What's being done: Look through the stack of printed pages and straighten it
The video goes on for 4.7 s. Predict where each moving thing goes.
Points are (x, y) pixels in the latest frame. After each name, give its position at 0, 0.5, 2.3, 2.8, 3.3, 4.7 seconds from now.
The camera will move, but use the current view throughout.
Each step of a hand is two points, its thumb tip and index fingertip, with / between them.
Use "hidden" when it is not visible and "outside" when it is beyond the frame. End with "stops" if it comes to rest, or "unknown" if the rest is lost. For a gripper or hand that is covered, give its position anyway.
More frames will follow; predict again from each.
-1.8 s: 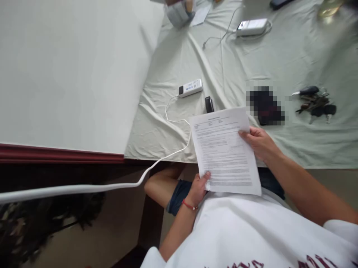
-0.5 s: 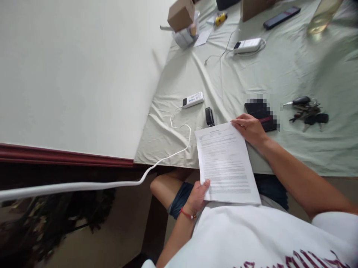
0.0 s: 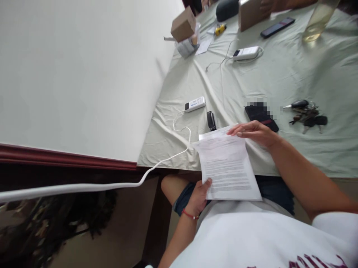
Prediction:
stack of printed pages: (228, 165) (226, 162) (221, 164) (221, 164) (220, 165) (226, 164)
left hand: (213, 178)/(217, 179) (220, 186)/(218, 181) unknown
right hand: (237, 135)/(233, 137) (238, 121)/(239, 127) (233, 156)/(238, 157) (230, 141)/(226, 144) (232, 151)/(231, 147) (230, 130)/(230, 128)

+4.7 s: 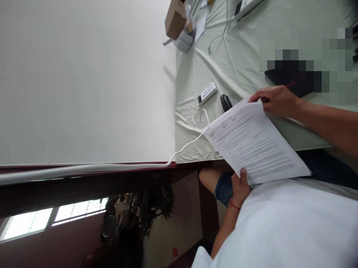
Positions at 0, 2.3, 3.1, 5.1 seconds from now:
stack of printed pages: (255, 145) (251, 155) (255, 147) (249, 153)
right hand: (249, 107)/(249, 104) (292, 168)/(284, 167) (249, 112)/(244, 102) (242, 112)/(239, 111)

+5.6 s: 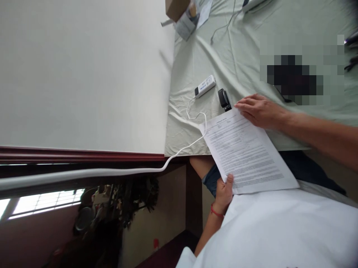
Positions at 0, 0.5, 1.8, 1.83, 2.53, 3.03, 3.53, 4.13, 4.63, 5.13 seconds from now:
stack of printed pages: (247, 153) (252, 154) (252, 150) (252, 150) (250, 149) (252, 150) (255, 148) stops
left hand: (231, 174)/(237, 171) (228, 169)/(238, 169) (230, 169)/(240, 169) (229, 169)/(240, 169) (223, 158)/(227, 163) (223, 162)/(229, 163) (225, 162)/(232, 160) (223, 157)/(227, 158) (224, 154)/(227, 158) (219, 130)/(222, 133)
right hand: (240, 112)/(230, 107) (243, 111)/(244, 115) (216, 131)/(214, 136) (216, 131)/(216, 137) (215, 131)/(220, 134) (219, 118)/(220, 121) (219, 122)/(222, 126) (221, 122)/(222, 126) (219, 118)/(222, 122) (220, 116)/(223, 120)

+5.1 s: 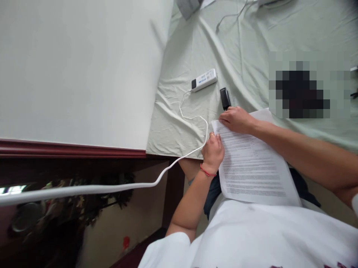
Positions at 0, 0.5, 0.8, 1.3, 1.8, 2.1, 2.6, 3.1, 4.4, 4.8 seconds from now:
stack of printed pages: (254, 159) (253, 159) (254, 159) (253, 158) (255, 154) (255, 154) (258, 153) (257, 154) (258, 154) (250, 160)
left hand: (217, 135)/(219, 138) (216, 126)/(218, 131) (218, 124)/(221, 127) (219, 121)/(225, 128) (222, 129)/(223, 133) (224, 130)/(224, 137) (225, 131)/(223, 139) (222, 133)/(223, 138) (224, 130)/(224, 138) (217, 139)/(217, 147)
right hand: (220, 119)/(222, 124) (218, 120)/(219, 125) (218, 120)/(219, 125) (220, 119)/(225, 125) (231, 111)/(234, 117) (232, 111)/(233, 116) (221, 98)/(223, 88) (220, 103)/(220, 94) (227, 117)/(219, 111) (232, 108)/(229, 99)

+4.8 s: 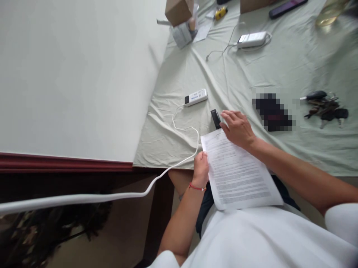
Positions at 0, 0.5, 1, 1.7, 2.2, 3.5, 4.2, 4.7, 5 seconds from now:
stack of printed pages: (239, 169) (225, 170) (226, 161) (227, 156) (230, 154) stops
left hand: (209, 149)/(209, 157) (193, 161)/(195, 166) (194, 157)/(197, 154) (194, 160)/(199, 163) (199, 210)/(202, 201) (200, 212)/(203, 205) stops
right hand: (222, 122)/(219, 114) (220, 135)/(220, 130) (225, 132)/(222, 137) (227, 129)/(229, 137) (228, 129)/(232, 137) (229, 130)/(236, 135) stops

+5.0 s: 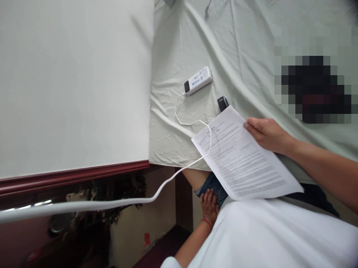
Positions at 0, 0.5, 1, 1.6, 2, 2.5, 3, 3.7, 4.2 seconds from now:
stack of printed pages: (244, 157) (245, 157) (245, 157) (245, 157) (244, 156) (255, 161) (271, 171) (266, 163) (270, 171)
left hand: (216, 203)/(218, 196) (217, 203)/(219, 196) (220, 203)/(218, 197) (217, 203)/(219, 196) (219, 202)/(219, 195) (217, 176)/(231, 173) (239, 181)/(247, 175) (237, 177)/(249, 172) (243, 186)/(251, 183)
right hand: (243, 125)/(254, 132) (243, 126)/(254, 132) (243, 126)/(254, 132) (244, 126)/(255, 132) (245, 124)/(256, 131) (249, 123)/(254, 130) (281, 134)/(288, 144) (292, 128)/(298, 139) (265, 122)/(248, 111)

